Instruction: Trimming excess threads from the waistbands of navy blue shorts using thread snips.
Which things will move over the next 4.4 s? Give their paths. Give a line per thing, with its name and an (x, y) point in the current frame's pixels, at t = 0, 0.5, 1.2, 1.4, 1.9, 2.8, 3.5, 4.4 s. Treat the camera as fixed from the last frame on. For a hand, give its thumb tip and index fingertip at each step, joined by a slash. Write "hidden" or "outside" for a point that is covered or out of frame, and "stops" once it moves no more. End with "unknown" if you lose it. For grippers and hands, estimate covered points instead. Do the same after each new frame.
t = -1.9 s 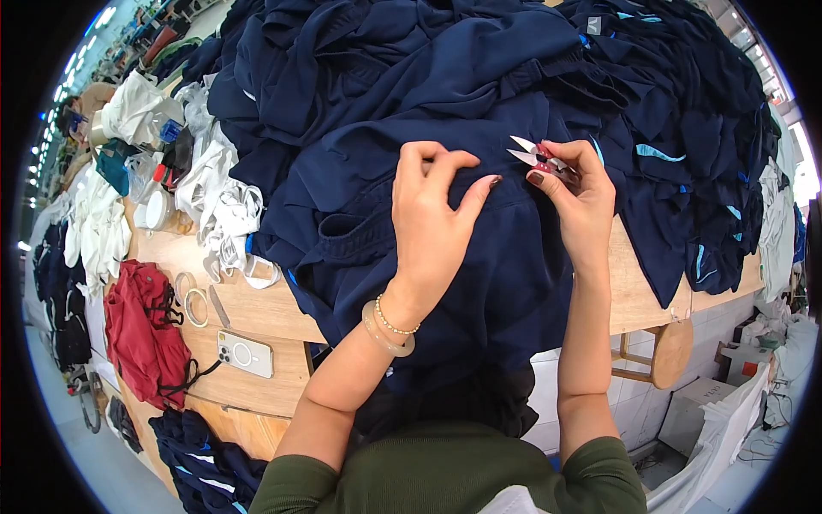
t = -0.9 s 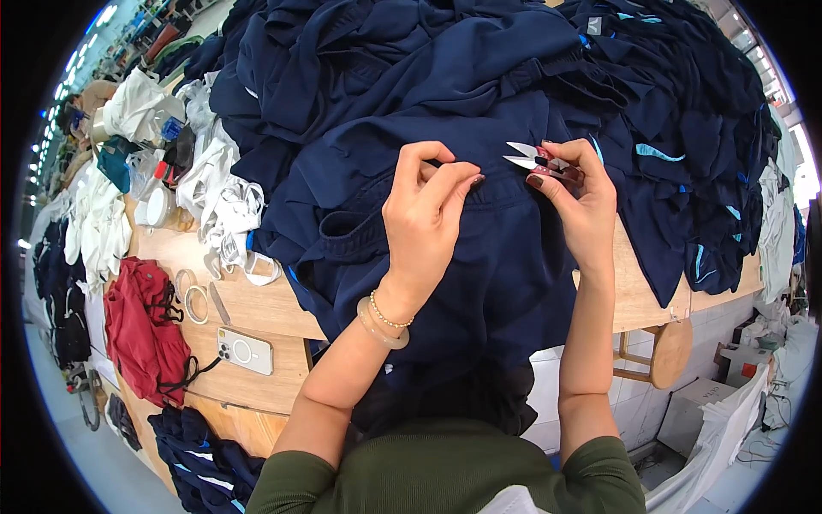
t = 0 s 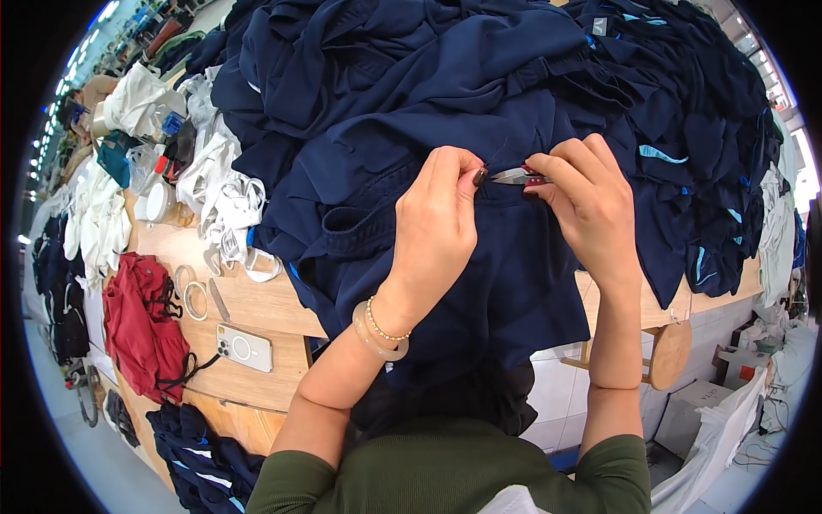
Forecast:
red-handled thread snips: (527, 176) (525, 179) (525, 171) (527, 172) (543, 167) (526, 167) (527, 168) (574, 175)
left hand: (464, 169)/(470, 169) (465, 168)/(471, 169) (394, 163)/(403, 154) (392, 167)/(395, 159) (485, 207)/(467, 176) (484, 202)/(472, 169) (485, 203)/(473, 170) (343, 137)/(353, 145)
right hand: (536, 189)/(540, 165) (532, 189)/(536, 170) (533, 182)/(537, 161) (532, 184)/(538, 162) (532, 190)/(541, 159) (531, 178)/(534, 155) (528, 181)/(536, 158) (560, 180)/(552, 160)

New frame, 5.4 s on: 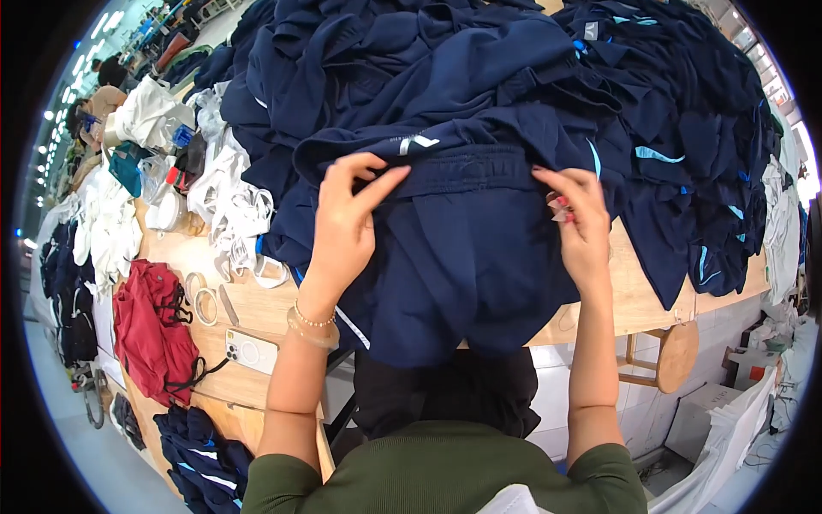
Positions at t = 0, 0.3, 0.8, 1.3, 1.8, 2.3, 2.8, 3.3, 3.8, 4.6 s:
red-handled thread snips: (560, 208) (567, 141) (564, 144) (564, 150) (559, 153) (560, 152) (559, 162) (563, 162) (551, 163) (518, 209)
left hand: (364, 204)/(401, 170) (438, 172)/(465, 141) (472, 196)/(478, 167) (437, 176)/(431, 149) (378, 152)/(390, 155) (386, 173)/(396, 172) (410, 178)/(415, 177) (454, 167)/(454, 163) (464, 188)/(470, 170) (446, 152)/(452, 148)
right hand: (562, 209)/(542, 176) (535, 135)/(513, 122) (536, 141)/(513, 133) (533, 146)/(510, 139) (528, 149)/(507, 143) (527, 149)/(506, 142) (534, 160)/(516, 149) (542, 160)/(521, 150) (561, 151)/(533, 150) (510, 216)/(525, 217)

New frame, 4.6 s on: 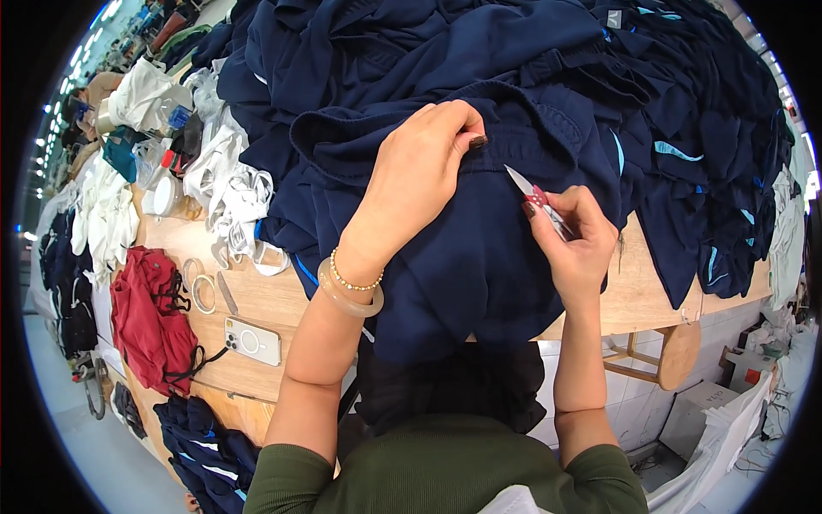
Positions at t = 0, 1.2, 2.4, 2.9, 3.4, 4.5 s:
red-handled thread snips: (538, 200) (533, 199) (524, 193) (529, 187) (554, 160) (513, 169)
left hand: (463, 134)/(469, 130) (472, 185)/(471, 150) (467, 170)/(461, 150) (437, 153)/(437, 150) (459, 138)/(462, 132) (455, 133)/(462, 130)
right hand: (530, 207)/(546, 209) (522, 206)/(541, 204) (512, 201)/(529, 197) (518, 197)/(538, 193) (547, 172)/(557, 154) (517, 177)/(527, 164)

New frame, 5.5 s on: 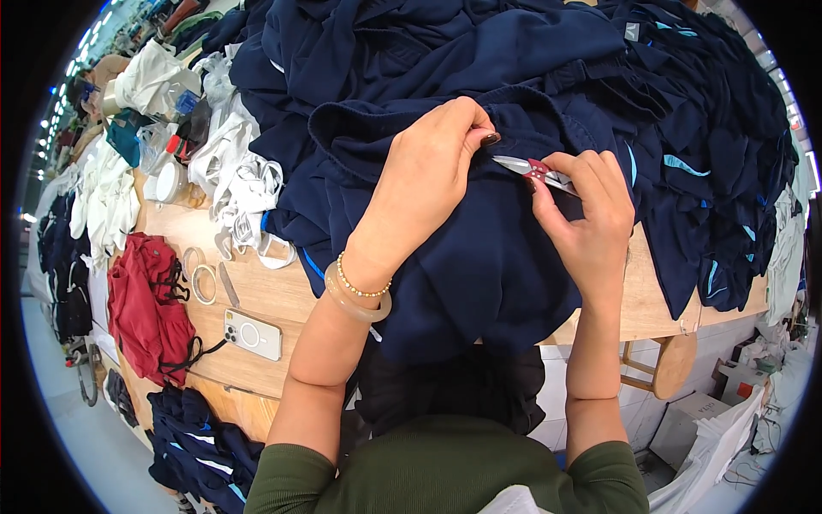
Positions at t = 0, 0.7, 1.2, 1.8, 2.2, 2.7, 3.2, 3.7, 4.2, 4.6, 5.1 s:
red-handled thread snips: (539, 171) (567, 167) (572, 169) (547, 177) (544, 172) (534, 175) (586, 165) (547, 181) (582, 171) (636, 184) (537, 232)
navy blue shorts: (467, 234) (465, 230) (500, 253) (482, 242) (479, 241) (478, 241) (477, 236) (465, 235) (469, 237) (482, 237) (479, 236)
left hand: (475, 129)/(478, 126) (458, 152)/(448, 125) (502, 218)/(493, 198) (492, 197)/(479, 150) (498, 195)/(485, 143) (499, 196)/(488, 144) (485, 164)/(490, 150) (439, 135)/(446, 129) (479, 130)/(483, 128) (490, 205)/(495, 153) (463, 171)/(483, 140)
right hand: (538, 181)/(552, 168) (559, 177)/(568, 165) (566, 180)/(570, 166) (543, 191)/(559, 168) (538, 187)/(554, 164) (526, 192)/(541, 167) (576, 180)/(592, 153) (552, 198)/(558, 173) (578, 182)/(586, 166) (602, 177)/(581, 164) (535, 239)/(521, 203)

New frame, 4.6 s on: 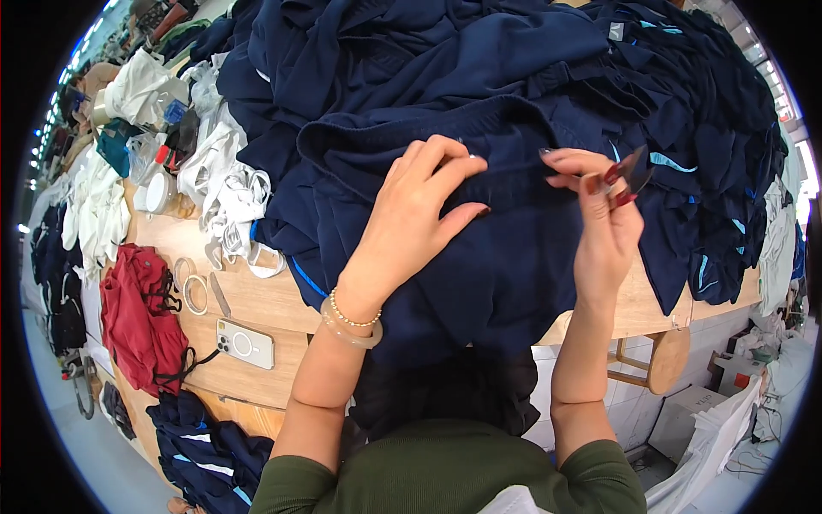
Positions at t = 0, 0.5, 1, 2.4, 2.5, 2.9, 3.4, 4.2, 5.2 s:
red-handled thread snips: (618, 184) (521, 234) (614, 211) (500, 191) (494, 191) (570, 157) (576, 168) (558, 156) (547, 167)
navy blue shorts: (465, 242) (462, 240) (393, 246) (472, 249) (472, 250) (473, 247) (466, 243) (477, 246) (470, 248)
left hand: (473, 209)/(476, 158) (446, 176)/(464, 145) (514, 197)/(503, 155) (475, 209)/(463, 170) (473, 206)/(464, 166) (479, 193)/(466, 159) (447, 155)/(450, 157) (486, 184)/(486, 153) (474, 142)/(477, 139)
right hand: (583, 178)/(562, 166) (519, 241)/(504, 206) (581, 204)/(561, 204) (503, 195)/(494, 160) (501, 187)/(488, 161) (525, 149)/(522, 152) (533, 162)/(534, 162) (509, 169)/(507, 169) (540, 177)/(565, 169)

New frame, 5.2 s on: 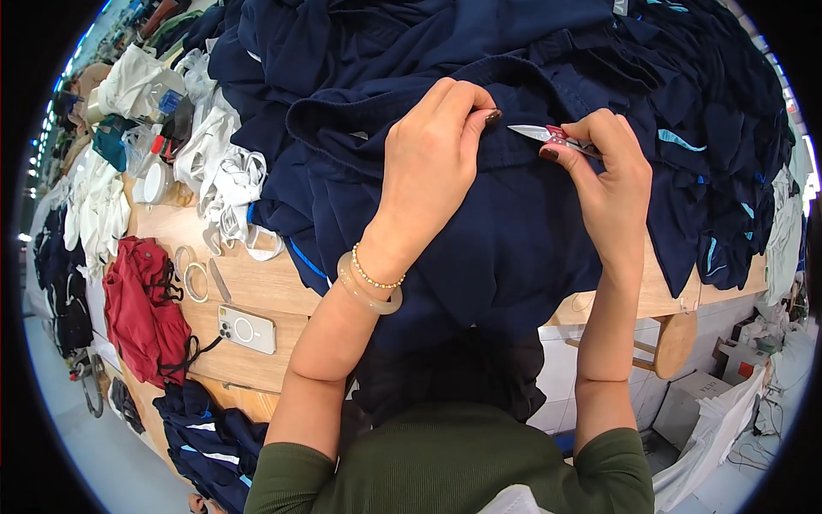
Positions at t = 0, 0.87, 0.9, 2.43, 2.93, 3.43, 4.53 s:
red-handled thread snips: (555, 136) (540, 135) (540, 135) (545, 131) (540, 130) (534, 130) (543, 133)
right hand: (548, 147)/(575, 139) (536, 148)/(559, 136) (536, 148)/(559, 136) (536, 144)/(568, 134) (534, 143)/(563, 133) (533, 142)/(556, 130) (539, 146)/(562, 132)

